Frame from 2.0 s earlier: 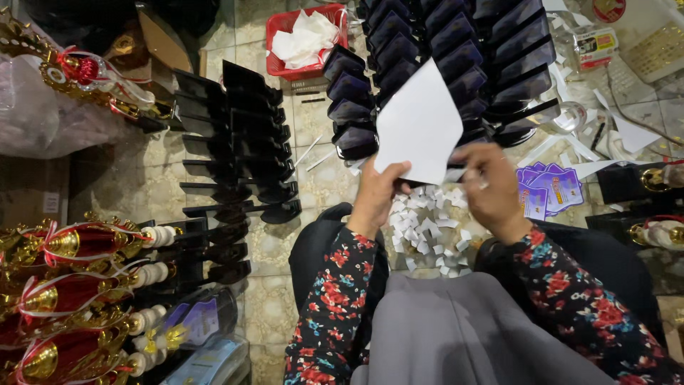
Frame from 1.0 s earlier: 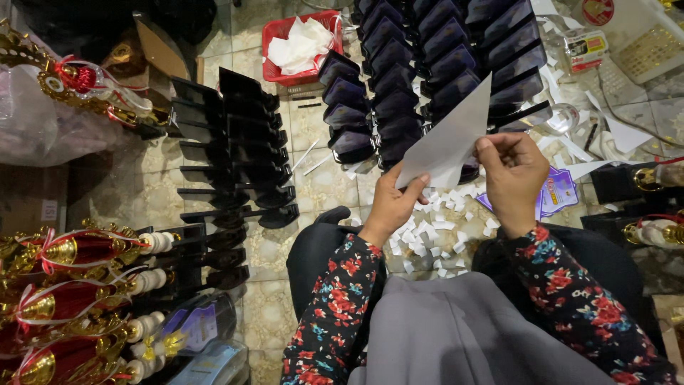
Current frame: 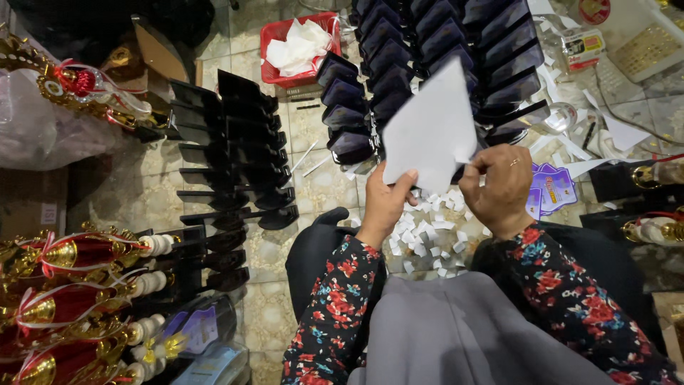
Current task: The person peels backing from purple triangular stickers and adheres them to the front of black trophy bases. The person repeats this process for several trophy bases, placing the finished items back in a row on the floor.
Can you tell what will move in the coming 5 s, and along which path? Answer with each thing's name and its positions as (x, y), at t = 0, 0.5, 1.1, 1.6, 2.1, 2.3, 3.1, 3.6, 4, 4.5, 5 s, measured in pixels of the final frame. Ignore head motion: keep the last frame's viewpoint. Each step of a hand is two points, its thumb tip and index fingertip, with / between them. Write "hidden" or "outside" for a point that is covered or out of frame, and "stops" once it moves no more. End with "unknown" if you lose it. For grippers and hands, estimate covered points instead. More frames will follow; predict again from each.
purple triangular sticker with white back: (431, 128) (457, 155) (438, 186) (458, 147) (477, 151) (457, 143) (463, 145) (456, 150) (424, 166) (427, 181) (423, 162)
left hand: (415, 172)/(408, 168) (429, 189)/(431, 177) (424, 169)/(425, 160) (424, 173)/(429, 161) (423, 171)/(427, 158) (421, 171)/(423, 157) (424, 174)/(425, 161) (422, 176)/(428, 165) (426, 175)/(419, 143) (408, 172)/(408, 165) (396, 165)/(391, 155)
right hand: (474, 164)/(477, 168) (501, 134)/(512, 112) (436, 167)/(450, 163) (429, 171)/(440, 171) (431, 169)/(436, 168) (425, 167)/(436, 160) (428, 167)/(430, 165) (427, 168)/(434, 169) (444, 167)/(447, 168) (474, 152)/(479, 159) (453, 169)/(457, 161)

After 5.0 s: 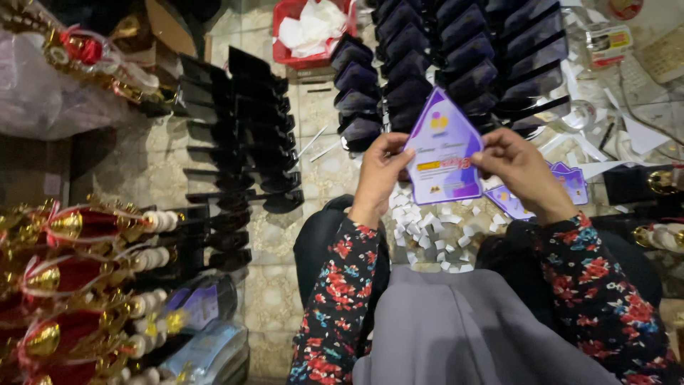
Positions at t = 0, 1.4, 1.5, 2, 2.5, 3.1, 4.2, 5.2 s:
purple triangular sticker with white back: (442, 150) (463, 117) (465, 113) (407, 158) (371, 142) (343, 150) (338, 150) (331, 158)
black trophy base: (278, 201) (256, 198) (254, 189) (316, 176) (329, 160) (329, 163) (327, 161) (333, 163)
left hand: (414, 152)/(409, 141) (218, 188)/(212, 178) (211, 161)/(206, 141) (285, 104)/(278, 85) (284, 174)/(292, 145) (280, 176)/(295, 144) (278, 180)/(289, 147) (305, 177)/(302, 147)
right hand: (473, 159)/(478, 151) (499, 126)/(509, 130) (500, 123)/(511, 129) (426, 162)/(407, 140) (403, 150)/(395, 144) (382, 148)/(387, 152) (377, 145)/(385, 145) (342, 160)/(360, 89)

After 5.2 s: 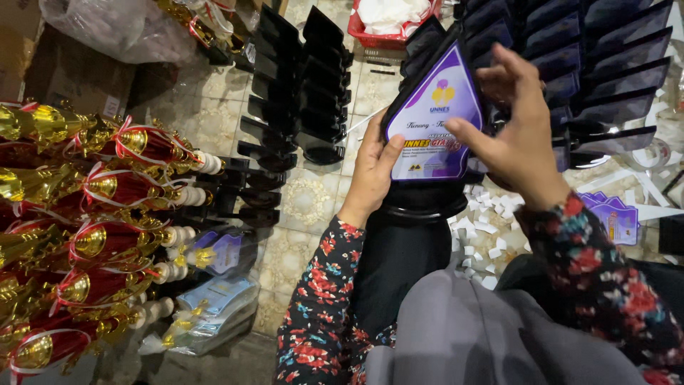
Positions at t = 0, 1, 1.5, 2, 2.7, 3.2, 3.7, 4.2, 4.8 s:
purple triangular sticker with white back: (434, 121) (434, 121) (436, 124) (451, 134) (433, 118) (442, 117) (447, 121) hidden hidden
black trophy base: (430, 128) (430, 127) (431, 129) (444, 140) (428, 127) (434, 127) (438, 132) (403, 159) (418, 147)
left hand: (399, 136)/(398, 108) (389, 139)/(389, 107) (420, 162)/(410, 137) (414, 142)/(421, 129) (394, 123)/(410, 123) (404, 125)/(412, 117) (459, 103)/(466, 83) (410, 141)/(411, 130) (421, 136)/(428, 126)
right hand: (449, 124)/(496, 52) (461, 189)/(460, 179) (427, 143)/(457, 121) (501, 56)/(507, 96) (434, 145)/(461, 111) (490, 72)/(496, 98) (446, 140)/(456, 117) (479, 145)/(480, 123) (614, 220)/(618, 211)

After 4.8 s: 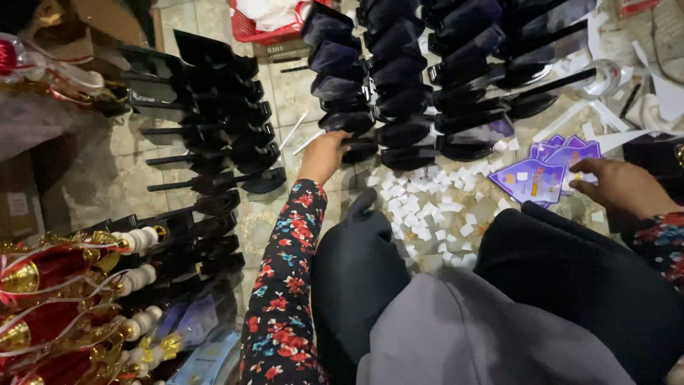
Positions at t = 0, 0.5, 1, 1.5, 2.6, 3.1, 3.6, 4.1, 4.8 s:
purple triangular sticker with white back: (531, 181) (523, 181) (525, 181) (560, 179) (391, 290) (395, 310) (400, 264) (389, 256) (352, 222)
left hand: (347, 150)/(351, 135) (339, 175)/(334, 152) (315, 234)/(300, 218) (333, 321)/(322, 312) (375, 347)/(363, 327) (414, 362)/(389, 316) (407, 309)/(379, 269) (394, 305)/(390, 277) (360, 277)/(350, 240)
right hand: (571, 184)/(575, 169) (537, 206)/(540, 179) (510, 200)/(529, 168) (581, 190)/(577, 176) (576, 269)/(615, 254) (432, 358)/(442, 351) (422, 284)/(430, 283) (441, 264)/(443, 263) (494, 227)/(502, 224)

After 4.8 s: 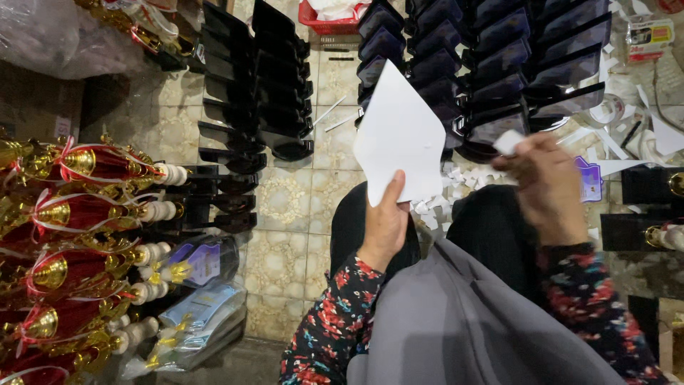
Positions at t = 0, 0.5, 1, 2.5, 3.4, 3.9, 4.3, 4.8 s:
purple triangular sticker with white back: (399, 137) (413, 139) (431, 153) (427, 140) (450, 149) (421, 125) (470, 132) (476, 133)
left hand: (400, 175)/(393, 153) (421, 184)/(412, 160) (434, 195)/(428, 198) (431, 176)/(426, 190) (437, 186)/(434, 182) (395, 168)/(394, 159) (439, 185)/(435, 180) (443, 192)/(447, 187)
right hand: (518, 149)/(524, 148) (463, 187)/(469, 168) (461, 181)/(466, 184) (444, 194)/(448, 187) (446, 198)/(451, 195) (548, 166)/(555, 166) (471, 197)/(485, 183) (451, 195)/(466, 181)

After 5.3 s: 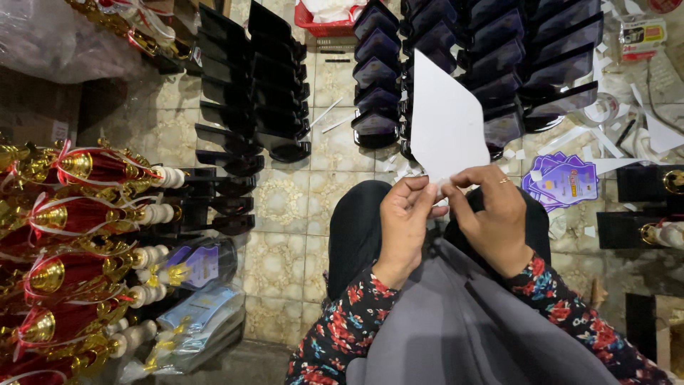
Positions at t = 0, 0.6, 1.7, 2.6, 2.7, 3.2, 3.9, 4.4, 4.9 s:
purple triangular sticker with white back: (446, 123) (467, 125) (463, 166) (456, 158) (448, 158) (441, 161) (421, 169) (414, 170) (456, 210)
left hand: (431, 187)/(432, 182) (439, 194)/(439, 188) (437, 187)/(434, 196) (431, 193)/(440, 202) (428, 192)/(437, 203) (426, 198)/(432, 206) (389, 180)/(394, 179) (383, 183)/(385, 173) (434, 196)/(435, 194)
right hand: (448, 184)/(457, 182) (449, 186)/(457, 189) (478, 192)/(476, 187) (442, 189)/(445, 178) (444, 188)/(447, 180) (433, 187)/(440, 190) (432, 219)/(432, 212) (496, 180)/(512, 172) (476, 193)/(471, 184)

